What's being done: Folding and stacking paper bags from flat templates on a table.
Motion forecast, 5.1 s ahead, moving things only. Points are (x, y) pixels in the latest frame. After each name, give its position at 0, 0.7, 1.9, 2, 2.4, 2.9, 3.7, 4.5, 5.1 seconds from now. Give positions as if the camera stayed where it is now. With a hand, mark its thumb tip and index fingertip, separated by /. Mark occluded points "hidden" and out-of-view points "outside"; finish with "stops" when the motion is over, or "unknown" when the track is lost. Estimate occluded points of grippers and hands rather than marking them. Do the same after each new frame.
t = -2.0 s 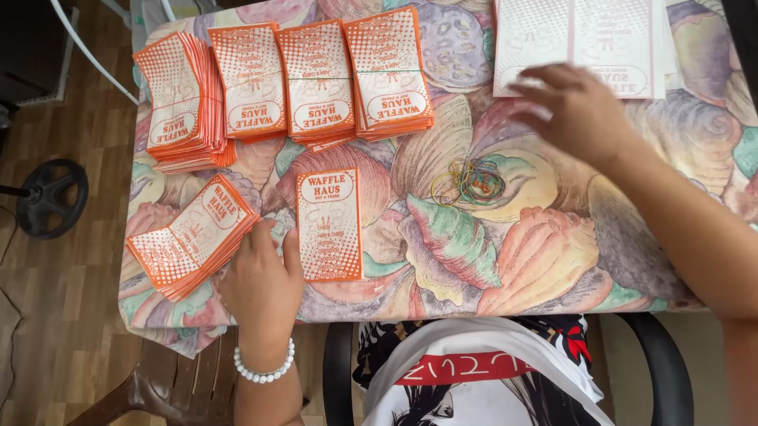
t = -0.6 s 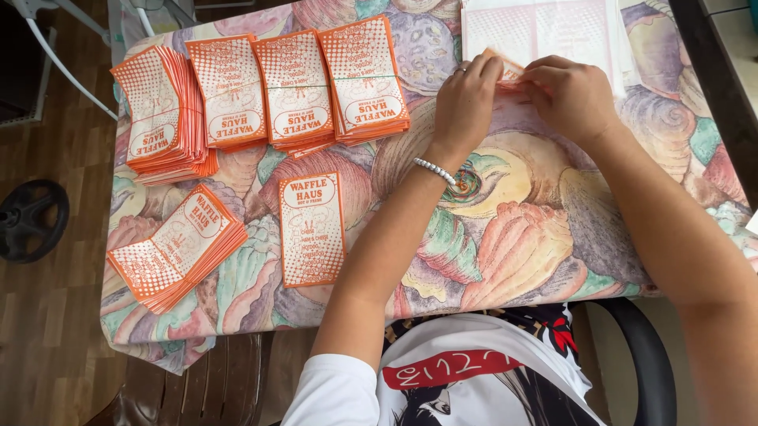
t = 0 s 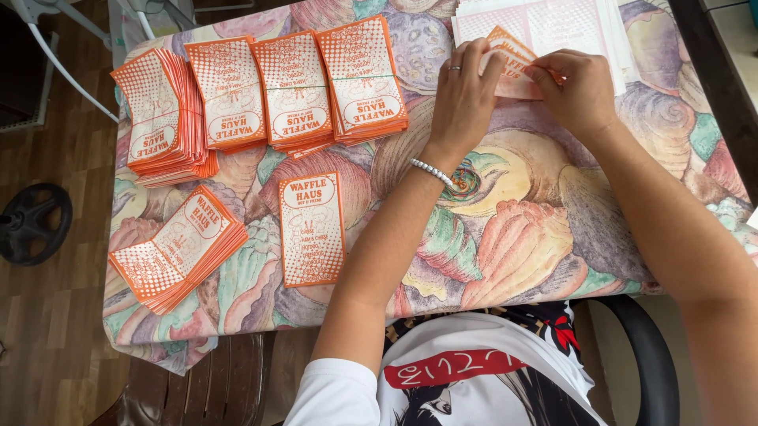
white printed paper bag template sheets: (526, 57) (509, 66) (349, 272) (350, 277) (399, 294) (399, 206) (421, 184) stops
bunch of colored rubber bands: (465, 181) (465, 181) (420, 194) (421, 176) (427, 109) (418, 107) stops
left hand: (481, 83)/(497, 66) (478, 83)/(486, 51) (328, 273)/(337, 265) (326, 271)/(334, 268) (388, 313)/(396, 306) (349, 215)/(352, 205) (348, 209)/(352, 198) (345, 198)/(348, 217) (349, 196)/(355, 190)
right hand: (530, 68)/(534, 72) (532, 76)/(534, 77) (429, 205)/(425, 196) (439, 188)/(437, 188) (417, 92)/(419, 69) (596, 146)/(445, 131) (481, 159)/(492, 137) (486, 166)/(504, 123) (484, 172)/(501, 124)

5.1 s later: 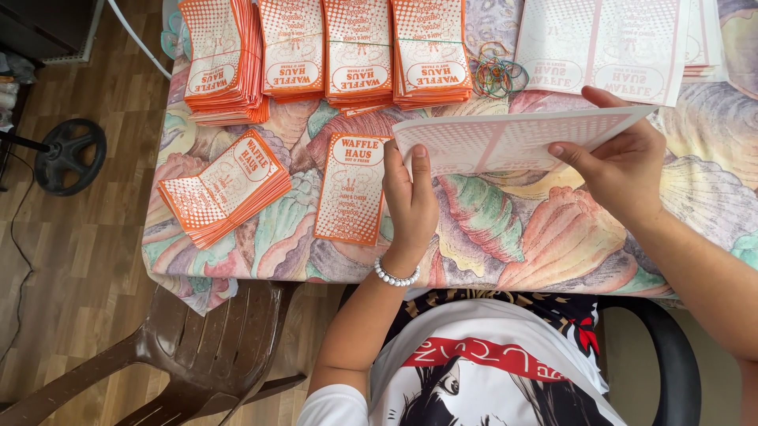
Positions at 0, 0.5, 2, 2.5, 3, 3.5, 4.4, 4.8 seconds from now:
white printed paper bag template sheets: (503, 141) (506, 135) (497, 163) (517, 207) (519, 210) stops
left hand: (418, 149)/(421, 145) (419, 151)/(419, 138) (431, 168)/(430, 176) (443, 159)/(450, 142) (435, 159)/(442, 157) (435, 157)/(449, 160) (442, 167)/(443, 170) (439, 164)/(435, 172)
right hand: (555, 146)/(584, 98) (553, 141)/(568, 130) (522, 94)/(519, 107) (505, 148)/(500, 137) (505, 148)/(499, 147) (506, 155)/(500, 158) (500, 163)/(479, 161) (504, 161)/(478, 161)

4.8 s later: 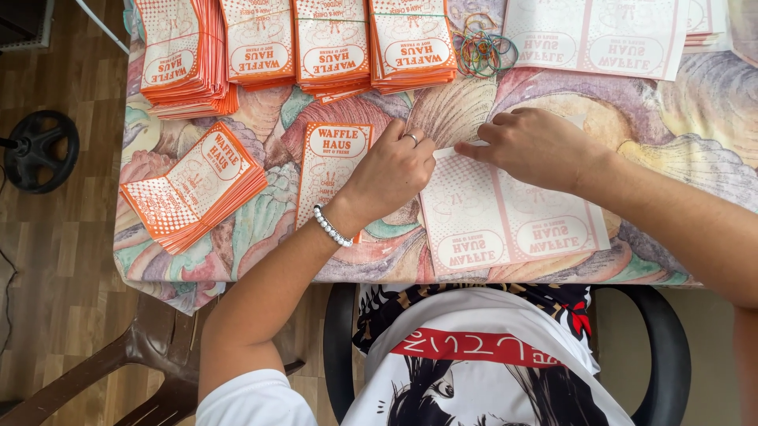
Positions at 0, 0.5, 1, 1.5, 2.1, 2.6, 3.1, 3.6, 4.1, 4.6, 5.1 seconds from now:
left hand: (427, 155)/(422, 164) (441, 162)/(460, 152) (439, 174)/(446, 151) (443, 175)/(461, 142) (465, 170)/(471, 165) (474, 170)/(482, 141) (477, 176)/(502, 134) (475, 176)/(497, 138) (479, 165)/(505, 132) (477, 169)/(507, 136) (481, 162)/(507, 135)
right hand: (495, 150)/(468, 150) (493, 145)/(475, 151) (515, 140)/(510, 144) (525, 142)/(524, 147) (559, 132)/(550, 140) (565, 132)/(545, 129) (587, 132)/(580, 149) (584, 134)/(530, 129) (564, 133)/(555, 135) (580, 131)/(554, 133) (577, 142)/(551, 131)

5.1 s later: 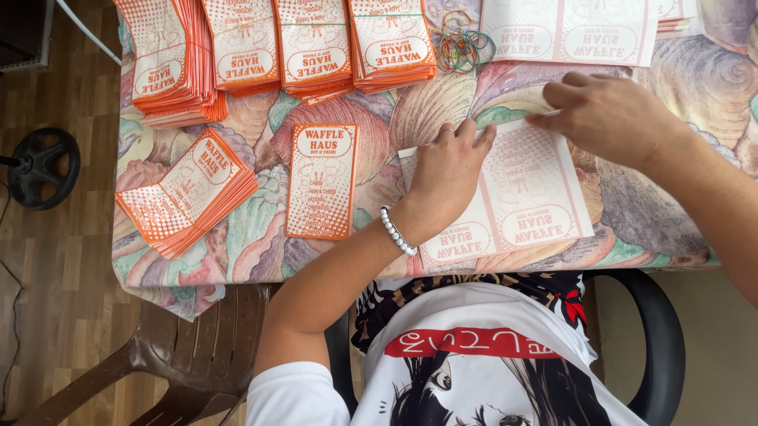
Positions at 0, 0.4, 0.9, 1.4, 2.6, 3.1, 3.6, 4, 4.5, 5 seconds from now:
white printed paper bag template sheets: (496, 192) (499, 188) (507, 189) (486, 80) (493, 95) (489, 96) (469, 149) (508, 242) (493, 203) (497, 201)
left hand: (466, 155)/(490, 128) (486, 126)/(494, 136) (484, 127)/(500, 125) (386, 110)/(385, 104) (401, 131)/(416, 130) (404, 133)/(418, 139) (431, 171)/(436, 194) (445, 225)/(430, 257) (417, 195)/(412, 171) (432, 198)/(416, 163)
right hand: (559, 131)/(534, 122) (579, 107)/(563, 109) (605, 81)/(583, 65) (511, 69)/outside (505, 100)/(549, 16) (501, 104)/(533, 31) (474, 112)/(504, 38) (440, 173)/(440, 157) (420, 147)/(419, 138) (420, 151)/(417, 144)

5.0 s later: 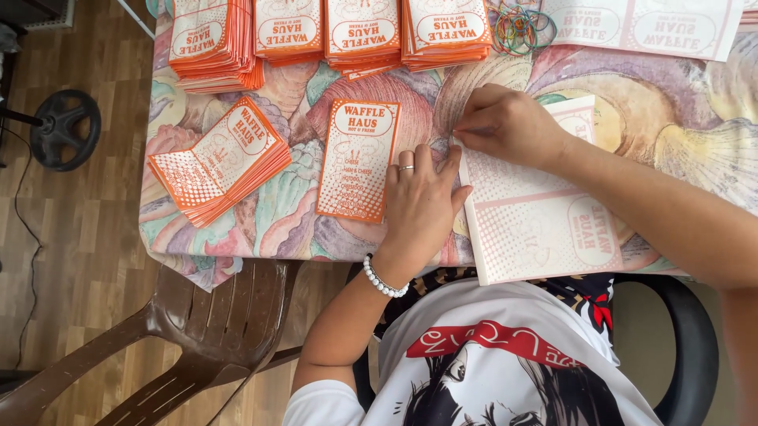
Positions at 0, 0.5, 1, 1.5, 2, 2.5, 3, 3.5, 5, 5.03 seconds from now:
left hand: (470, 187)/(456, 150) (471, 188)/(453, 138) (471, 187)/(451, 139) (472, 189)/(452, 137) (455, 177)/(467, 131) (465, 172)/(468, 135) (467, 172)/(467, 134) (479, 168)/(479, 129) (493, 164)/(503, 127) (493, 164)/(502, 128)
right hand: (460, 137)/(457, 129) (471, 141)/(467, 142) (477, 142)/(493, 148) (481, 140)/(493, 146) (485, 138)/(485, 139) (511, 129)/(514, 135) (509, 127)/(513, 138) (538, 127)/(508, 123) (564, 129)/(536, 124) (563, 129)/(536, 125)

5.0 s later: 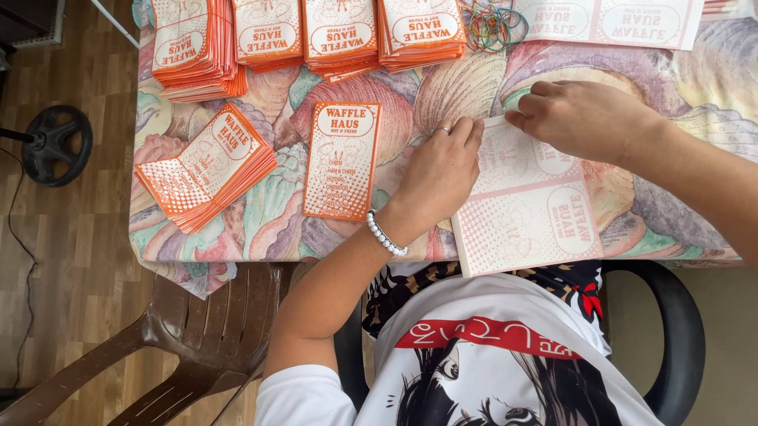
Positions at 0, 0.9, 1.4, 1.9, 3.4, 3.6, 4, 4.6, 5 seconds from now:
white printed paper bag template sheets: (519, 191) (518, 188) (520, 188) (520, 189) (529, 189) (535, 185) (553, 79) (565, 52) (560, 109)
left hand: (476, 156)/(482, 120) (484, 149)/(486, 141) (492, 154)/(500, 118) (492, 157)/(498, 118) (496, 126)/(491, 113) (500, 122)/(496, 110) (461, 47)/(422, 5) (468, 65)/(479, 61) (460, 70)/(471, 68)
right hand: (543, 119)/(516, 116) (557, 111)/(545, 111) (552, 115)/(560, 128) (540, 115)/(550, 123) (591, 108)/(584, 73) (596, 130)/(585, 53) (572, 79)/(584, 48) (575, 45)/(591, 16) (601, 77)/(596, 50)

